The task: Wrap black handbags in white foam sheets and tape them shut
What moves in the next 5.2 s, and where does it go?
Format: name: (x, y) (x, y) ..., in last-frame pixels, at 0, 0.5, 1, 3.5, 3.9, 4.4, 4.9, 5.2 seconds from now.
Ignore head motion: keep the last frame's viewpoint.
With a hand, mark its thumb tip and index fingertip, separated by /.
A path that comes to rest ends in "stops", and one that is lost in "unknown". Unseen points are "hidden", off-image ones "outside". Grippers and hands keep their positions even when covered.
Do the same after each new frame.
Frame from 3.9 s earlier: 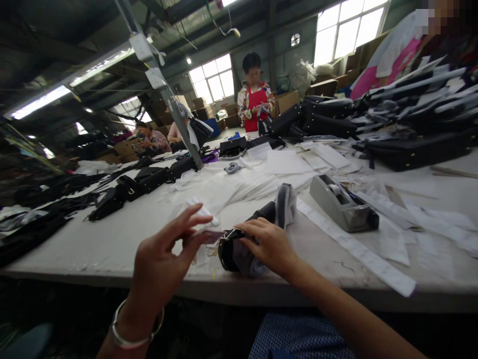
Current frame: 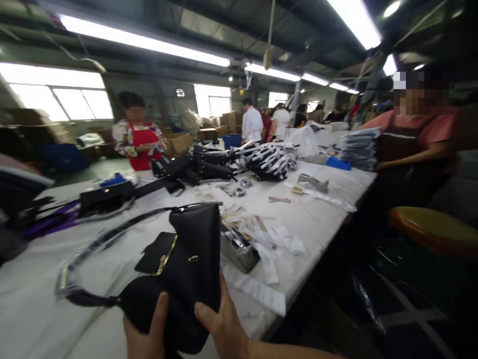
black handbag with gold clasp: (179, 274) (164, 352) outside (169, 352) (166, 356) stops
thin white foam sheet: hidden hidden hidden outside outside (125, 330) (155, 354) outside
right hand: (198, 306)/(212, 257) (219, 341)/(205, 315) (214, 338)/(200, 319) (211, 295)/(199, 328) outside outside/(114, 347) outside outside

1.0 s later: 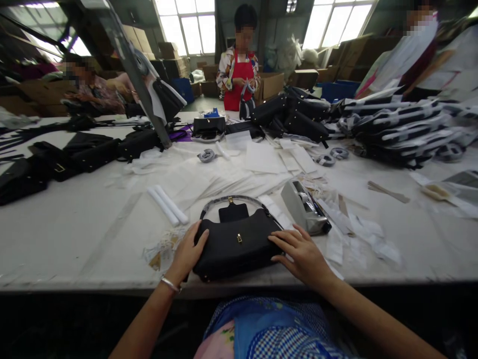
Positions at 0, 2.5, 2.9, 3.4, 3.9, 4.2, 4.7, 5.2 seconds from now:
thin white foam sheet: hidden (235, 244) (213, 220) (217, 213) (233, 235) (233, 238) (235, 243) (237, 243)
left hand: (208, 231)/(203, 222) (239, 270)/(244, 260) (239, 268)/(246, 253) (240, 268)/(246, 251) (241, 270)/(244, 254) (240, 271)/(241, 255) (238, 274)/(241, 259) (241, 286)/(250, 278)
right hand: (273, 255)/(267, 238) (278, 230)/(264, 242) (241, 265)/(229, 234) (215, 237)/(210, 217) (249, 257)/(232, 247) (242, 253)/(236, 244) (247, 255)/(234, 240) (248, 255)/(235, 242)

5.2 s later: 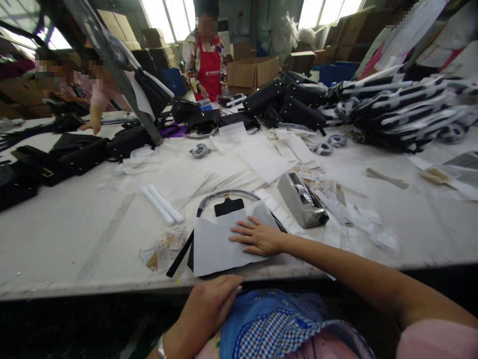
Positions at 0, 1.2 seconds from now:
left hand: (237, 285)/(246, 276) (234, 250)/(236, 236)

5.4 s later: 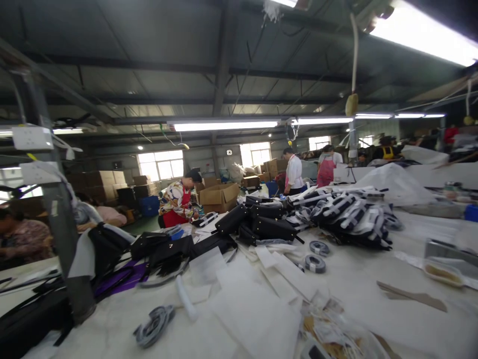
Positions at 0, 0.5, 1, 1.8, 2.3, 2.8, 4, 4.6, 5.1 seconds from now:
rectangular white foam pad: hidden hidden hidden hidden hidden hidden (292, 284) (277, 269) hidden

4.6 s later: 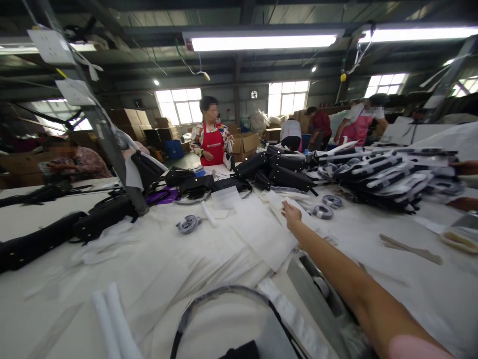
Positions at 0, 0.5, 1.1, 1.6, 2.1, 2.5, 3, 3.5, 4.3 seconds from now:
black handbag with gold clasp: (243, 353) outside outside outside outside outside outside outside outside
thin white foam sheet: (269, 341) (269, 341) (269, 341) (269, 341) (269, 341) (269, 341) (269, 341) (269, 341) outside
rectangular white foam pad: (288, 207) outside outside outside outside outside outside outside outside
white foam roll: (122, 324) (122, 324) (122, 324) (122, 324) (122, 324) (122, 324) (119, 327) (130, 288) outside
right hand: (281, 200)/(281, 204) outside/(264, 350) outside outside outside outside outside/(133, 353) (182, 342)/(183, 321) outside

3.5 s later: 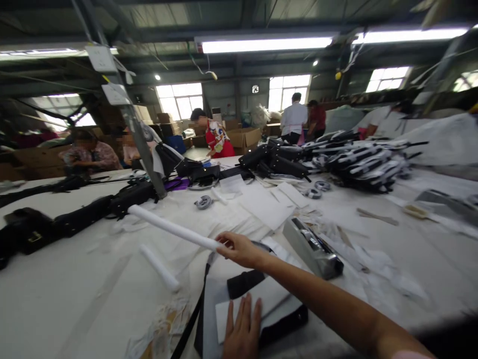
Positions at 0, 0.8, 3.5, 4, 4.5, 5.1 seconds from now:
black handbag with gold clasp: (250, 304) (254, 309) hidden (243, 292) (240, 291) (239, 292)
thin white foam sheet: (248, 307) (250, 312) hidden (228, 290) (225, 294) (223, 297)
rectangular white foam pad: (252, 306) (255, 299) hidden (231, 294) (226, 297) (226, 298)
white foam roll: (178, 230) (287, 330) hidden (260, 283) (256, 280) (256, 279)
left hand: (248, 323)/(260, 300) (257, 327)/(260, 297) unknown
right hand: (219, 250)/(217, 243) (319, 319)/(314, 311) unknown

